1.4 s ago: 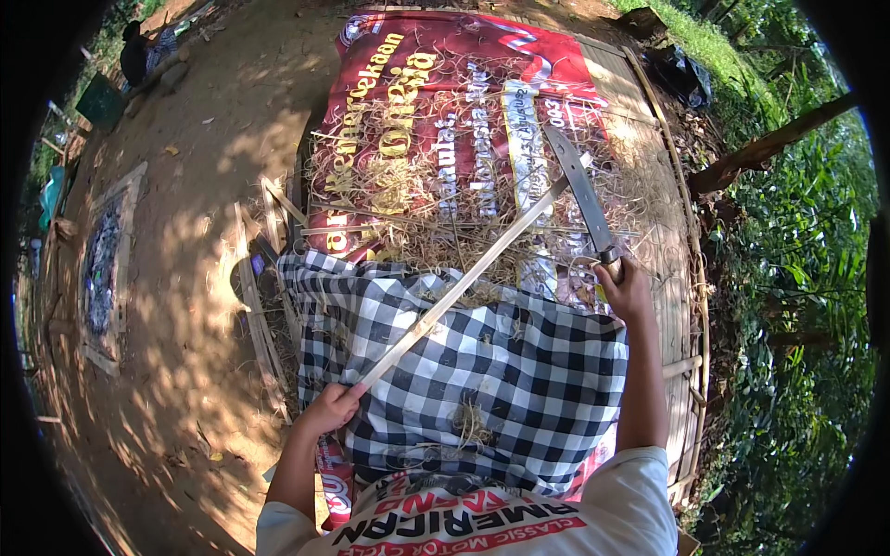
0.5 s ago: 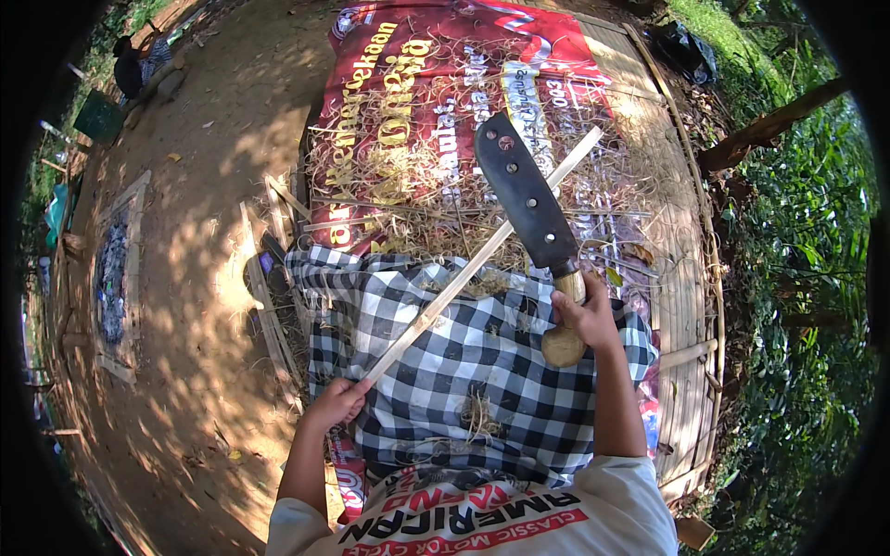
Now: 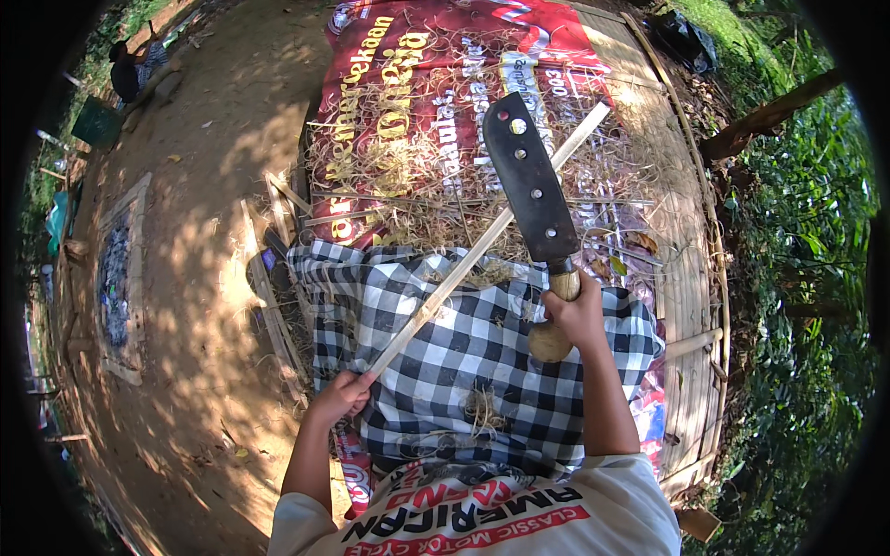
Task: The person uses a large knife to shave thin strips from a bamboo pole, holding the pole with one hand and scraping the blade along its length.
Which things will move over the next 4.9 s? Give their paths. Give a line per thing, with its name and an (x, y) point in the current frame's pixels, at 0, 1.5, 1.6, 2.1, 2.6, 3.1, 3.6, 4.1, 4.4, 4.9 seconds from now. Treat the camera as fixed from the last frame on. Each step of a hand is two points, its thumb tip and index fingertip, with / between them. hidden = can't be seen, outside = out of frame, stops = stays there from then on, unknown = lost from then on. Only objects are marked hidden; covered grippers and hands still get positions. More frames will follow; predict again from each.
large knife with wooden handle: (542, 218) (572, 233) (529, 266) (544, 247) (555, 244) (545, 236) (569, 237) (528, 285) (538, 273) (521, 295)
long thin bamboo strip: (463, 267) (465, 271) (460, 279) (466, 273) (464, 270) (465, 279) (462, 302) stops
right hand: (545, 295)/(552, 287) (566, 309)/(568, 304) (548, 335)/(550, 323) (566, 321)/(568, 316) (558, 324)/(562, 318) (555, 315)/(560, 306) (571, 313)/(578, 310) (552, 354)/(557, 345) (552, 344)/(557, 338) (549, 364)/(554, 352)

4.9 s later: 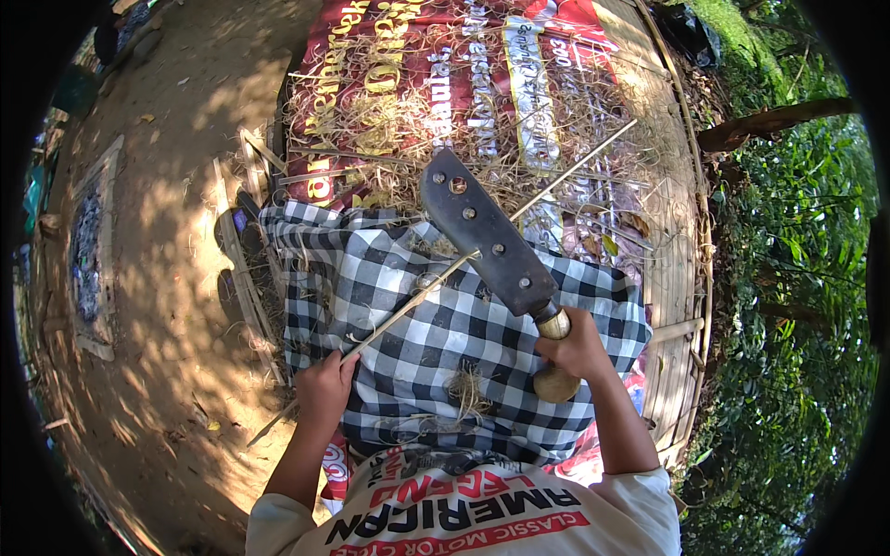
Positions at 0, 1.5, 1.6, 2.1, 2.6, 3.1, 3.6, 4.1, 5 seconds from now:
large knife with wooden handle: (512, 268) (480, 314) (484, 305) (517, 291) (497, 311) (484, 325) (458, 350) (554, 276) (534, 248)
long thin bamboo strip: (442, 278) (429, 294) (429, 288) (430, 286) (430, 290) (414, 296) (430, 278) (393, 226) (429, 270)
left hand: (355, 356)/(339, 367) (358, 352)/(342, 361) (357, 351)/(340, 361) (359, 351)/(343, 360) (359, 351)/(342, 363) (355, 352)/(339, 366) (362, 350)/(350, 354) (343, 338)/(326, 357) (352, 342)/(333, 356)
right hand: (539, 345)/(543, 331) (509, 387)/(509, 383) (508, 385)/(506, 376) (515, 377)/(518, 373) (515, 389)/(517, 385) (508, 402)/(509, 394) (503, 410)/(504, 401) (536, 357)/(541, 355) (545, 324)/(546, 318)

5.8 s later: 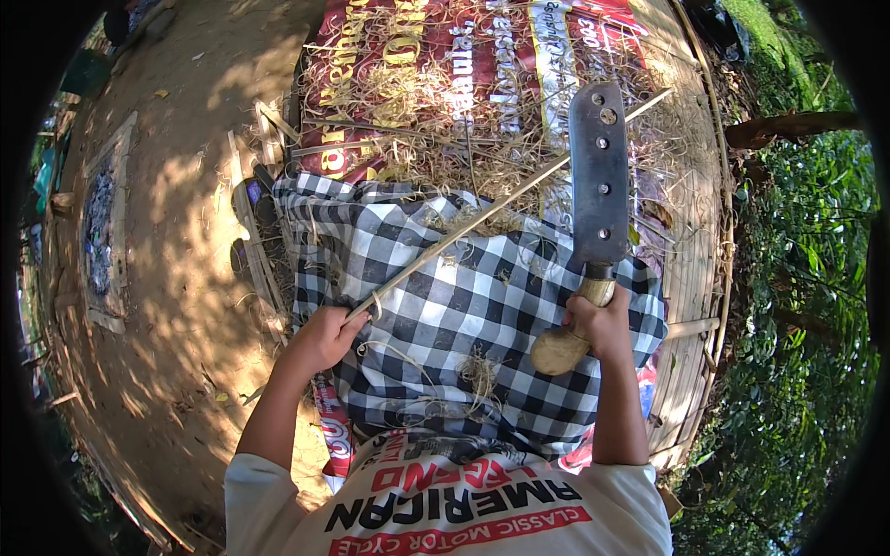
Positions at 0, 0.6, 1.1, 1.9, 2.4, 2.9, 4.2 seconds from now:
large knife with wooden handle: (601, 222) (567, 239) (536, 270) (510, 288) (515, 286) (518, 292) (522, 256)
long thin bamboo strip: (448, 240) (439, 245) (435, 253) (425, 260) (422, 251) (423, 262) (423, 228)
left hand: (365, 318)/(349, 334) (368, 316)/(350, 334) (371, 317)/(353, 333) (370, 315)/(347, 335) (374, 312)/(352, 336) (377, 312)/(354, 335) (334, 330)/(322, 342)
right hand: (570, 310)/(573, 306) (557, 335)/(559, 323) (541, 354)/(540, 332) (530, 367)/(530, 345) (524, 367)/(531, 348) (524, 374)/(521, 353) (525, 347)/(526, 318)

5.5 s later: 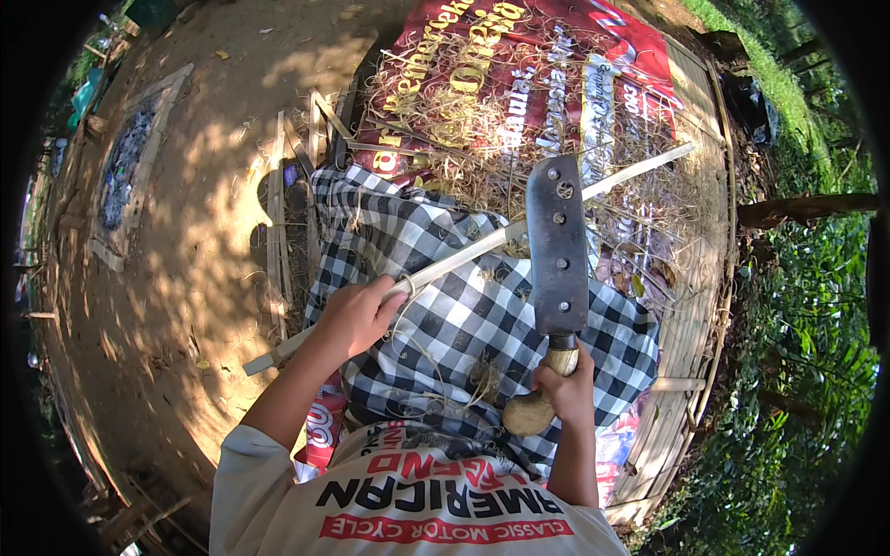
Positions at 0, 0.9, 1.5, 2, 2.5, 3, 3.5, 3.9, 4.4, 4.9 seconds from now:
large knife with wooden handle: (560, 289) (596, 318) (644, 282) (632, 281) (701, 263) (632, 266) (621, 267) stops
long thin bamboo strip: (480, 247) (548, 164) (594, 254) (560, 306) (564, 196) (502, 207) (518, 173) (556, 190) (595, 180) (553, 177)
left hand: (396, 294)/(387, 293) (503, 218)/(510, 183) (547, 292)/(546, 283) (539, 323)/(539, 309) (458, 298)/(458, 301) (377, 303)/(374, 325) (397, 277)/(388, 295) (455, 283)/(438, 292) (483, 282)/(467, 291) (424, 293)/(401, 299)
right hand: (538, 368)/(547, 347) (560, 386)/(571, 368) (557, 339)/(579, 319) (545, 337)/(566, 329) (633, 314)/(655, 295) (582, 322)/(594, 306) (576, 317)/(587, 306) stops

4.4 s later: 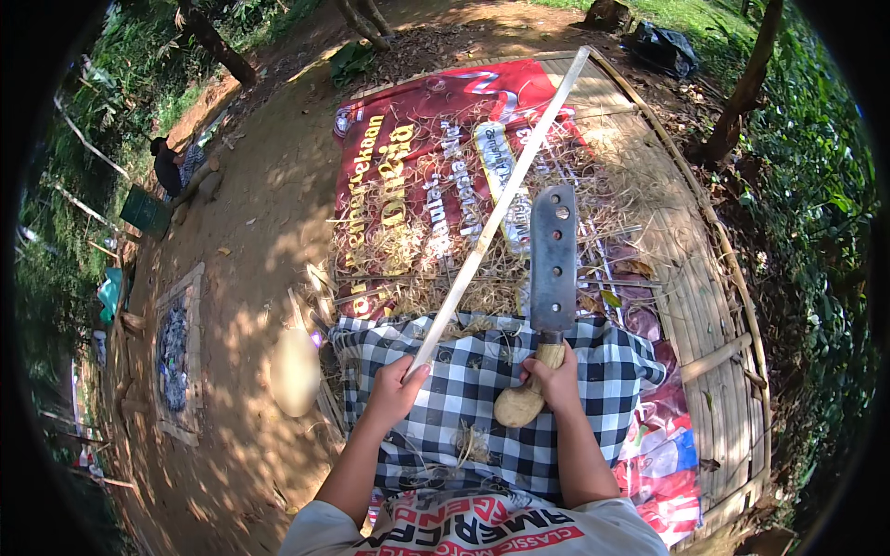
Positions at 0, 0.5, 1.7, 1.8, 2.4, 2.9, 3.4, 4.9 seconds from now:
large knife with wooden handle: (553, 296) (553, 296) (439, 347) (435, 349) (575, 245) (463, 327) (470, 347) (515, 333)
long thin bamboo strip: (481, 246) (458, 261) (432, 366) (429, 371) (441, 364) (442, 351) (439, 367) (435, 365)
left hand: (426, 367)/(422, 378) (395, 391)/(384, 400) (373, 435)/(367, 451) (373, 434)/(367, 451) (367, 448)/(358, 462) (371, 442)/(362, 446) (364, 435)/(349, 443) (373, 445)/(360, 463)
right hand: (527, 361)/(537, 346) (525, 360)/(538, 344) (490, 407)/(493, 371) (490, 405)/(487, 373) (603, 320)/(606, 286) (531, 395)/(522, 345) (538, 372)/(519, 340) (575, 338)/(572, 324)

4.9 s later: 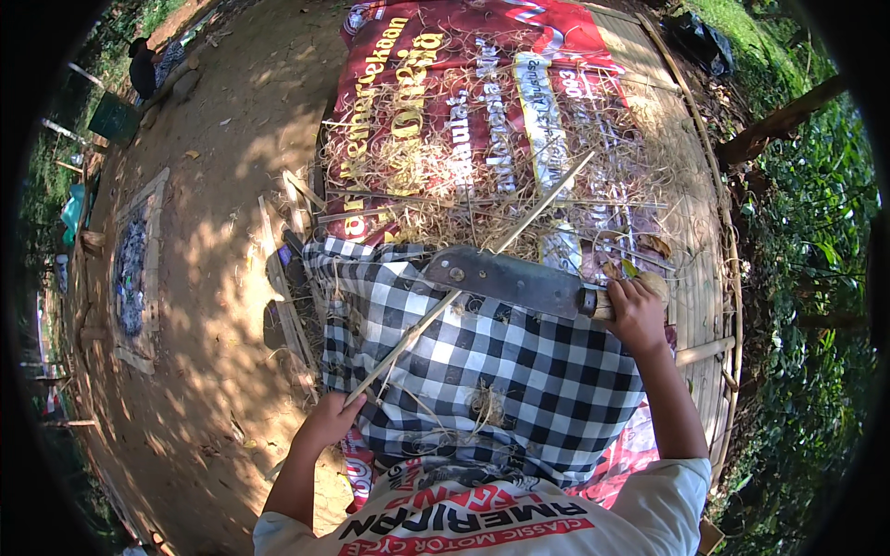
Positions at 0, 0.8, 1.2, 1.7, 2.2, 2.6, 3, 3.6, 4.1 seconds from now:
large knife with wooden handle: (545, 289) (516, 260) (499, 262) (470, 277) (511, 269) (547, 259) (494, 276) (515, 249) (546, 246)
long thin bamboo strip: (441, 307) (445, 292) (449, 292) (441, 299) (448, 295) (457, 289) (446, 296) (460, 277) (461, 269)
left hand: (364, 398)/(347, 417) (371, 399)/(358, 415) (368, 400)/(357, 413) (368, 398)/(359, 408) (371, 398)/(363, 406) stops
right hand: (607, 307)/(610, 293) (581, 292)/(579, 272) (563, 275)/(564, 269) (541, 300)/(541, 285) (581, 282)/(581, 264) (611, 271)/(611, 258) (566, 290)/(566, 280) (579, 285)/(580, 271) (604, 284)/(607, 273)

